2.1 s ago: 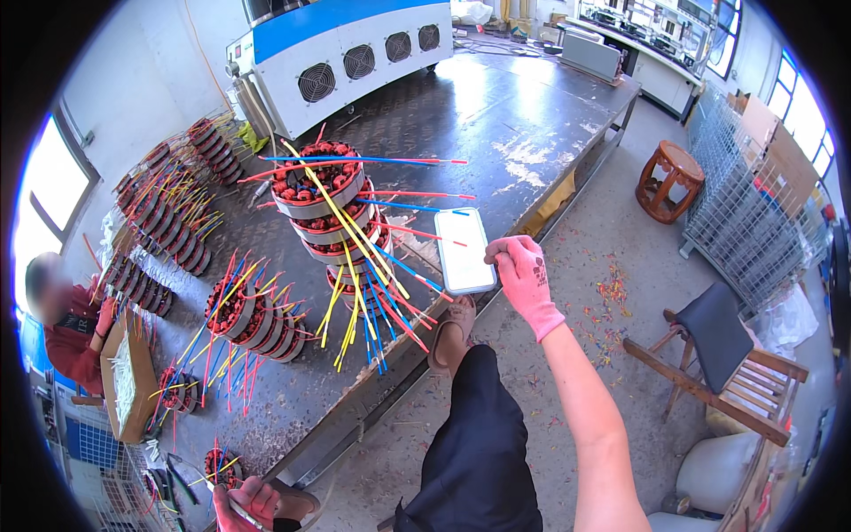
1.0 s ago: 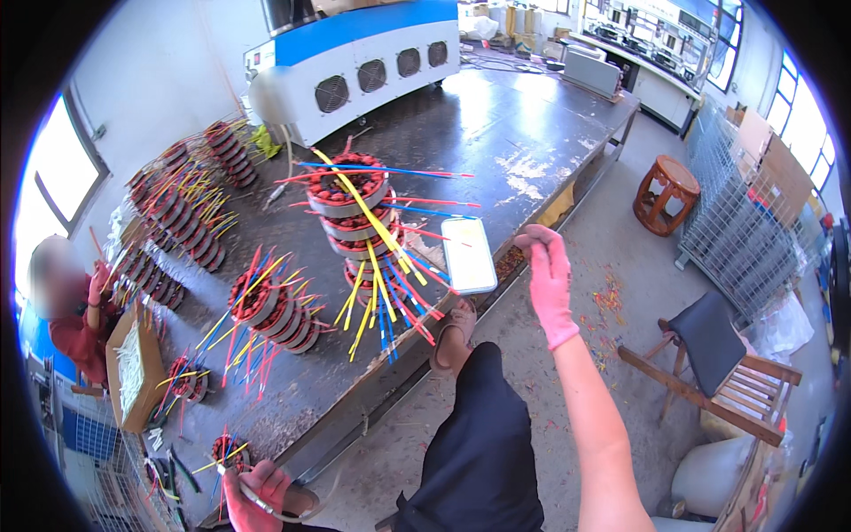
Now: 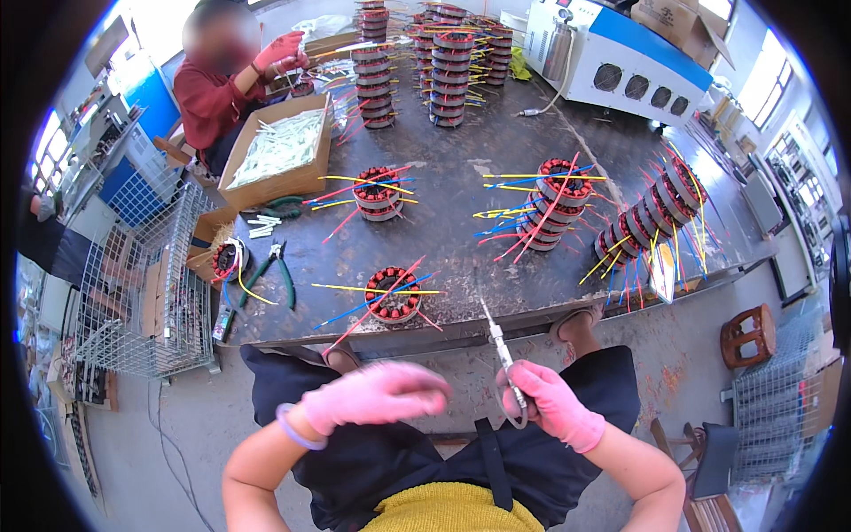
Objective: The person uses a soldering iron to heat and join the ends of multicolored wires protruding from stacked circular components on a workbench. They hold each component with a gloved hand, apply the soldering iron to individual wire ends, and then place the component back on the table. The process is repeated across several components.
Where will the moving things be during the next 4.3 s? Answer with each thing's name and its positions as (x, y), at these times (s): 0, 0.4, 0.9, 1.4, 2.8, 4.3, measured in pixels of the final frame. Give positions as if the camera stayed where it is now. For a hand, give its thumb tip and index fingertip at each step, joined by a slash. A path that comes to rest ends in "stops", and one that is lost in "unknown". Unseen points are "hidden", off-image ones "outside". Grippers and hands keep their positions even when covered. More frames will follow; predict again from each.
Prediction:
slim metal soldering torch: (503, 348) (494, 380) (486, 388) (492, 391) (465, 395) (456, 396)
left hand: (440, 409)/(446, 391) (404, 327)/(391, 256) (398, 327)/(388, 261) (387, 322)/(384, 255) (391, 330)/(393, 263) (383, 331)/(388, 262)
right hand: (514, 367)/(498, 382) (506, 403)/(489, 415) (497, 405)/(476, 410) (501, 410)/(481, 411) (477, 416)/(456, 414) (465, 418)/(447, 417)

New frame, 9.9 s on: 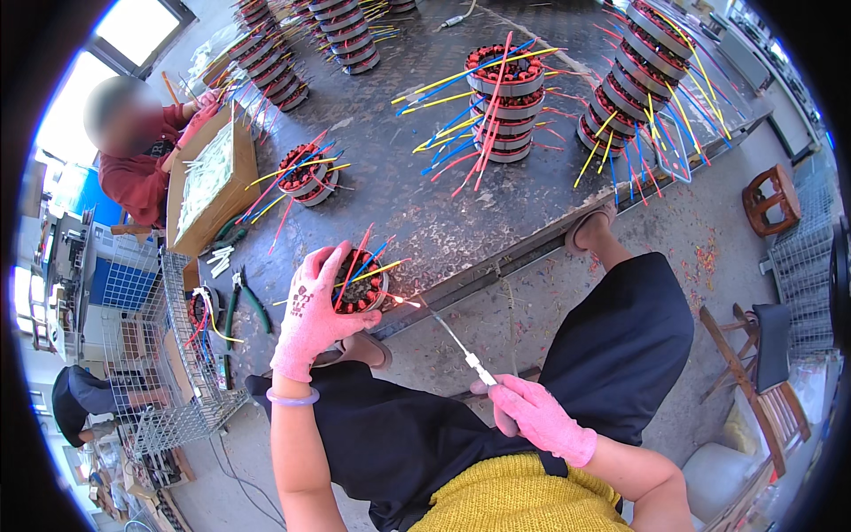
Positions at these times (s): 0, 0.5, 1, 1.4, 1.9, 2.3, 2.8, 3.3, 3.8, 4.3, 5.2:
left hand: (371, 317)/(343, 244) (368, 326)/(360, 251) (370, 327)/(360, 250) unknown

